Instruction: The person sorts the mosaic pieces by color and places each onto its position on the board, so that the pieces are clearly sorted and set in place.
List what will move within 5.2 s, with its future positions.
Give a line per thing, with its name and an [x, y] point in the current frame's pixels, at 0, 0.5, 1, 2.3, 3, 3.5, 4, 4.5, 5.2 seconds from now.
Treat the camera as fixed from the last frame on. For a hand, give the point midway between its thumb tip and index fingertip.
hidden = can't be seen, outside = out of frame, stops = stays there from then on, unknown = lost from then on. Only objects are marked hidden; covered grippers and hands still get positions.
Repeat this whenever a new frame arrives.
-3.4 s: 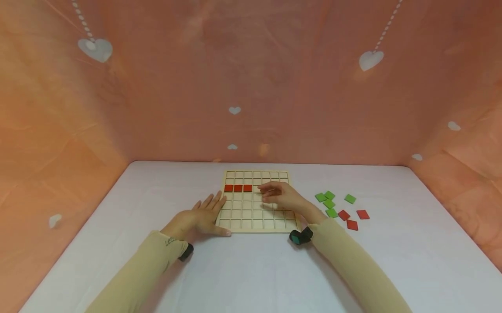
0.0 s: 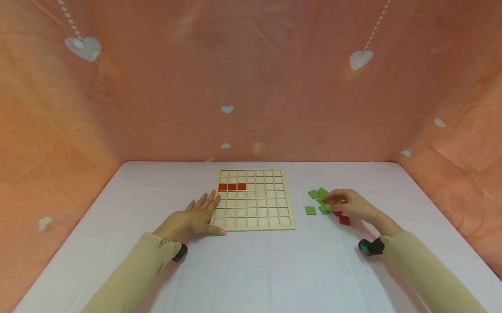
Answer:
red square mosaic tile: [336, 213] [336, 213] [335, 210] [329, 202] [319, 197] [311, 193] [301, 190] [291, 189] [280, 187]
right hand: [322, 204] [329, 208] [331, 210] [325, 203] [315, 198] [306, 194] [297, 191] [287, 190] [277, 188]

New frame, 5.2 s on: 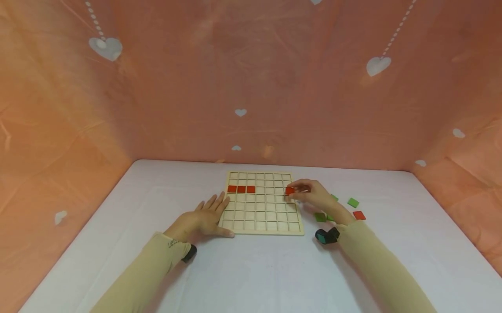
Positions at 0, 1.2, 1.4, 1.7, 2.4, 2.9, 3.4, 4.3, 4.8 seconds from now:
red square mosaic tile: [289, 190] [276, 188] [273, 187] [269, 187] [263, 187] stops
right hand: [286, 192] [271, 189] [270, 188] [265, 187] [258, 188] [257, 190] [257, 191] [269, 191] [277, 193]

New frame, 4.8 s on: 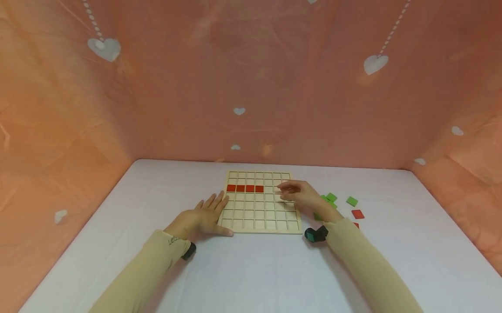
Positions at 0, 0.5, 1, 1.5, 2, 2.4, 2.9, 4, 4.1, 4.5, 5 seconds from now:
right hand: [276, 192] [285, 194] [297, 198] [307, 200] [315, 202] [322, 203] [334, 203] [353, 213] stops

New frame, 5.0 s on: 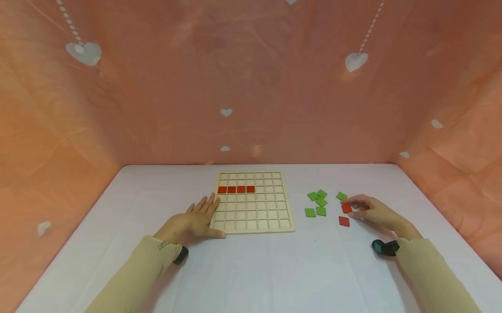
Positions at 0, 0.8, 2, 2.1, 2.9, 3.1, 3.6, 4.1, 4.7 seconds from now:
red square mosaic tile: [347, 209] [329, 202] [310, 196] [308, 196] [295, 193] [291, 192] [284, 190] [277, 189] [268, 186]
right hand: [343, 210] [325, 203] [306, 197] [305, 197] [291, 193] [288, 192] [280, 191] [274, 190] [264, 187]

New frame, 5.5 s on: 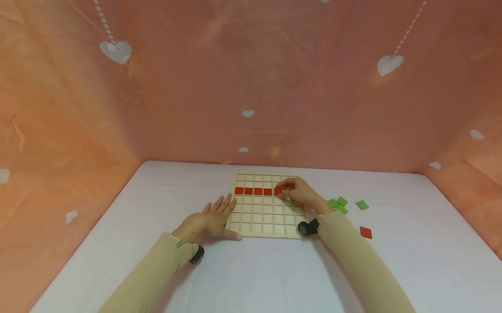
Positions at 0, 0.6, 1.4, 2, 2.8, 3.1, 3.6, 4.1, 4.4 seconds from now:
right hand: [274, 192] [276, 193] [287, 193] [297, 196] [310, 200] [316, 201] [327, 205] [338, 208] [343, 212]

